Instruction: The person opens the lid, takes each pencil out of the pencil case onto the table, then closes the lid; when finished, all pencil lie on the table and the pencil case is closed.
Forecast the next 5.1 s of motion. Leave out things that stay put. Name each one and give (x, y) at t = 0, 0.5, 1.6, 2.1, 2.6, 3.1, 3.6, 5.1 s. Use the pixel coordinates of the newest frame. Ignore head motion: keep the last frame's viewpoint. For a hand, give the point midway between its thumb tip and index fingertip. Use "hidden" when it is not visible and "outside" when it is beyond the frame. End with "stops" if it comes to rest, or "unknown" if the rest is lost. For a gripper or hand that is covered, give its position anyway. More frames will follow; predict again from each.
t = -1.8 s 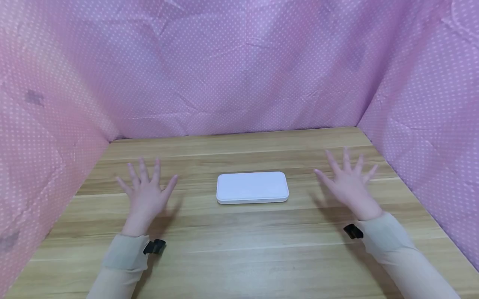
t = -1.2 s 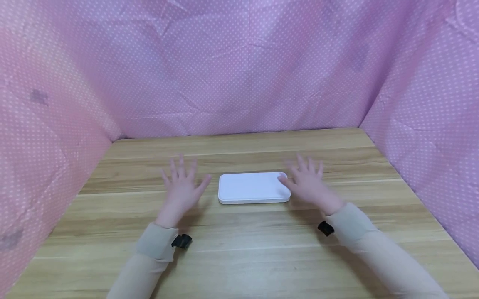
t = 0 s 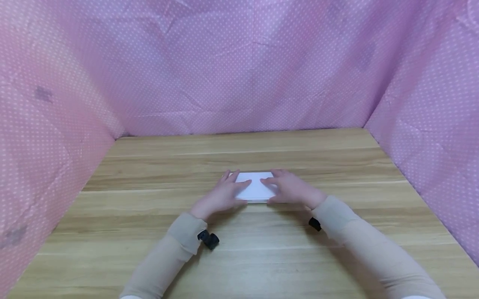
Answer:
white pencil case lid: (255, 186) (255, 186) (255, 186) (255, 184) (255, 183) (255, 179) (256, 174) (255, 159)
left hand: (247, 193) (247, 193) (247, 193) (246, 192) (235, 188) (232, 187) (228, 180) (228, 187)
right hand: (263, 193) (263, 193) (264, 193) (264, 191) (270, 191) (275, 186) (275, 174) (283, 150)

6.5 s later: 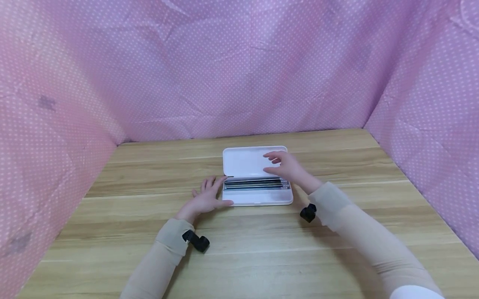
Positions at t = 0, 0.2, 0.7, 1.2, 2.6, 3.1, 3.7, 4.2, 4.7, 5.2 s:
black and silver striped pencil: hidden hidden hidden hidden (255, 183) (256, 170) (271, 173) (291, 168) (305, 170) (307, 177)
right hand: (263, 163) (258, 170) (255, 184) (255, 187) (252, 183) (253, 171) (268, 175) (287, 167) (303, 169) (304, 177)

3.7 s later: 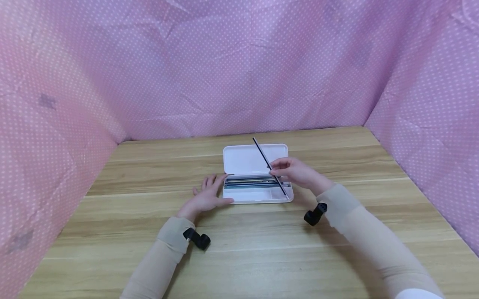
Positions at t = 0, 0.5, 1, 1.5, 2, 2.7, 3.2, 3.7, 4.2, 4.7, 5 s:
black and silver striped pencil: (270, 168) (293, 159) (306, 164) (307, 173) (305, 175) (302, 173) stops
right hand: (268, 172) (287, 164) (303, 166) (303, 174) (302, 177) (301, 177) (301, 177) (304, 170) (292, 166) (268, 172) (259, 179)

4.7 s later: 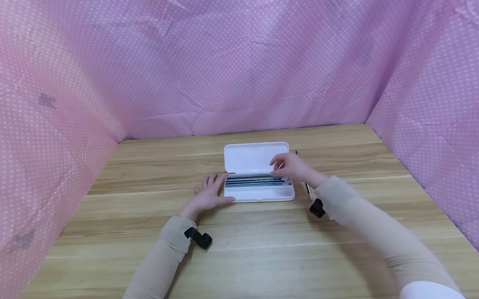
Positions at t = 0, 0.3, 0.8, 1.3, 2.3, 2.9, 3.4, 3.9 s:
dark blue striped pencil: hidden hidden hidden hidden (256, 177) (260, 166) (272, 166) (295, 166)
right hand: (269, 171) (260, 178) (256, 182) (255, 184) (253, 179) (256, 164) (269, 164) (291, 160)

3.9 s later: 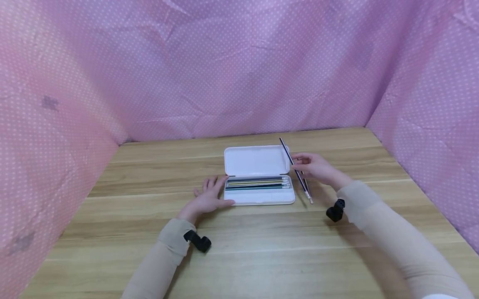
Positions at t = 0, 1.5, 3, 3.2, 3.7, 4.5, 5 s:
dark blue striped pencil: (295, 169) (312, 177) (306, 176) stops
right hand: (291, 163) (310, 175) (308, 172) (305, 168) (278, 165) (254, 182) (256, 187)

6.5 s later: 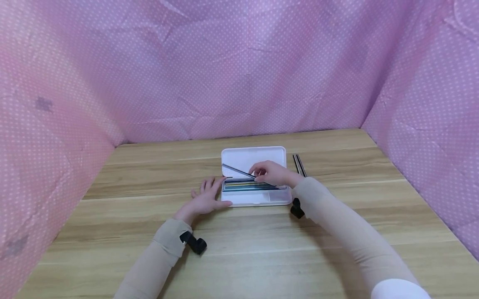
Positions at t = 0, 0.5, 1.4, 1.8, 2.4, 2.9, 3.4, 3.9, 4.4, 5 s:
black and gold striped pencil: (253, 176) (260, 163) (296, 162) (309, 169) (314, 175) (313, 176) (311, 177) stops
right hand: (250, 178) (259, 162) (295, 160) (308, 168) (312, 175) (311, 176) (310, 177) (310, 178) (308, 171) (272, 162)

